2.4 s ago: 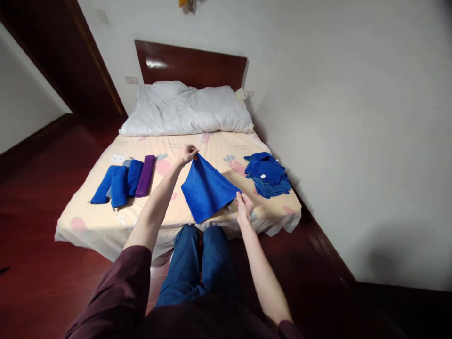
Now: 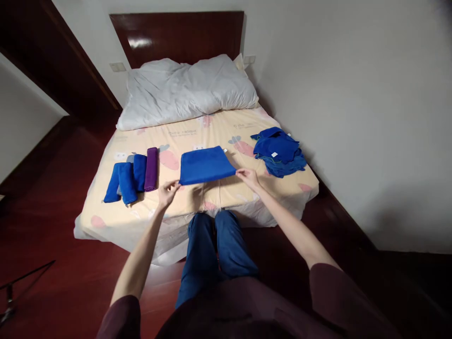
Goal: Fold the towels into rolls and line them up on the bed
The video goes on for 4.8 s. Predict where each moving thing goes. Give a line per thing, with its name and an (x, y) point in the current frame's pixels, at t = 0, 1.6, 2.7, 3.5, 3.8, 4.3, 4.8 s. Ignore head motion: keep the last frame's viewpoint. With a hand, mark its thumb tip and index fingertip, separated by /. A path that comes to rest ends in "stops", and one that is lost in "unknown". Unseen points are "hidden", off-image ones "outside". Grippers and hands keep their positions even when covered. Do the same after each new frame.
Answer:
blue towel: (206, 166) (209, 188) (209, 186) (209, 185) (208, 184) (209, 182) (207, 177)
left hand: (180, 185)/(178, 181) (188, 169)/(187, 170) (188, 167)/(188, 166) (189, 165)/(188, 165) (189, 164)/(186, 163) (199, 167)/(194, 162) (207, 187)/(204, 178)
right hand: (235, 173)/(237, 173) (219, 167)/(222, 166) (222, 163)/(219, 162) (219, 160)/(221, 161) (219, 158)/(222, 158) (213, 166)/(213, 159) (214, 184)/(216, 173)

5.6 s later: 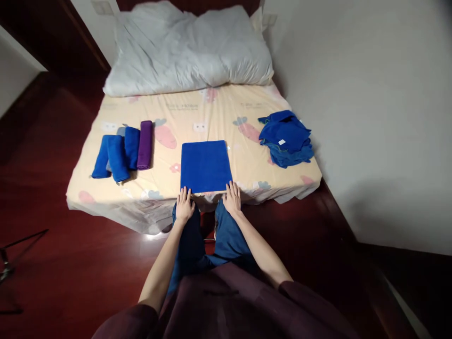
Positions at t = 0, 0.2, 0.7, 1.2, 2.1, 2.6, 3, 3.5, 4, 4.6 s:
left hand: (194, 200)/(191, 189) (188, 201)/(189, 191) (186, 194)/(190, 187) (183, 193)/(188, 187) (181, 198)/(186, 190) (182, 191)/(184, 191) (182, 191)/(182, 188) (182, 192)/(184, 191) (188, 193)/(189, 187) (186, 195)/(189, 184)
right hand: (225, 194)/(226, 184) (232, 195)/(228, 186) (230, 189)/(225, 182) (233, 188)/(226, 182) (235, 189)/(230, 183) (234, 183)/(232, 183) (235, 182)/(233, 182) (234, 182)/(234, 181) (233, 187)/(230, 181) (232, 188)/(228, 179)

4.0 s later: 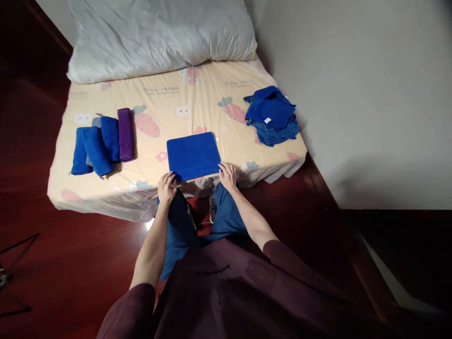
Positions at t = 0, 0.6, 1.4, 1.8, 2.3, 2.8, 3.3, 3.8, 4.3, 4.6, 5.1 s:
blue towel: (194, 156) (194, 157) (196, 162) (195, 160) (195, 160) (196, 161) (195, 161) (195, 161) (196, 161) (195, 161) (195, 166)
left hand: (176, 180)/(176, 175) (174, 183)/(177, 172) (170, 184)/(174, 177) (170, 180)/(172, 175) (170, 176)/(168, 172) (170, 177)/(172, 174) (171, 178)/(173, 174) (177, 179)/(174, 172) (173, 181)/(175, 172) (171, 180)/(174, 172) (168, 176)/(167, 170)

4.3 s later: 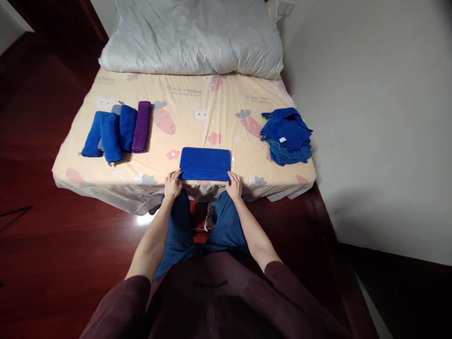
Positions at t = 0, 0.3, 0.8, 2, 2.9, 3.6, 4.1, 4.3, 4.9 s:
blue towel: (206, 165) (205, 165) (204, 169) (205, 170) (205, 169) (205, 169) (204, 170) (204, 172) (204, 175)

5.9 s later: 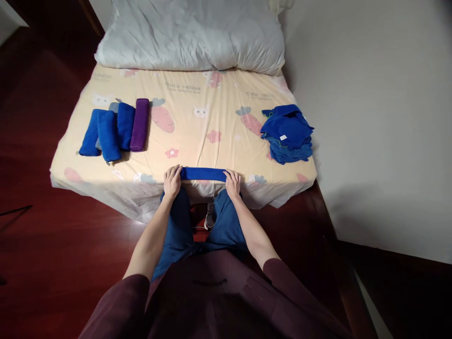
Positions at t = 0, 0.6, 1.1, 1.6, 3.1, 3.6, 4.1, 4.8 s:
blue towel: (203, 173) (201, 172) (202, 172) (202, 171) (123, 140) (126, 140) (128, 133) (129, 135)
left hand: (180, 174)/(182, 166) (180, 183)/(177, 171) (191, 175)/(190, 180) unknown

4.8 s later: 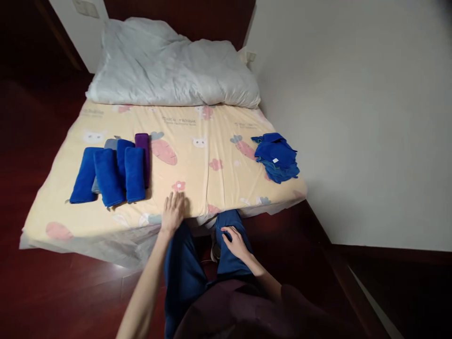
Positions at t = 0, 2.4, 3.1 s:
blue towel: hidden (241, 193) (245, 230)
left hand: (181, 211)/(183, 197) (205, 274)/(205, 269) (240, 285)/(249, 269)
right hand: (225, 235)/(220, 231) (251, 237)/(249, 239) (238, 300)/(240, 308)

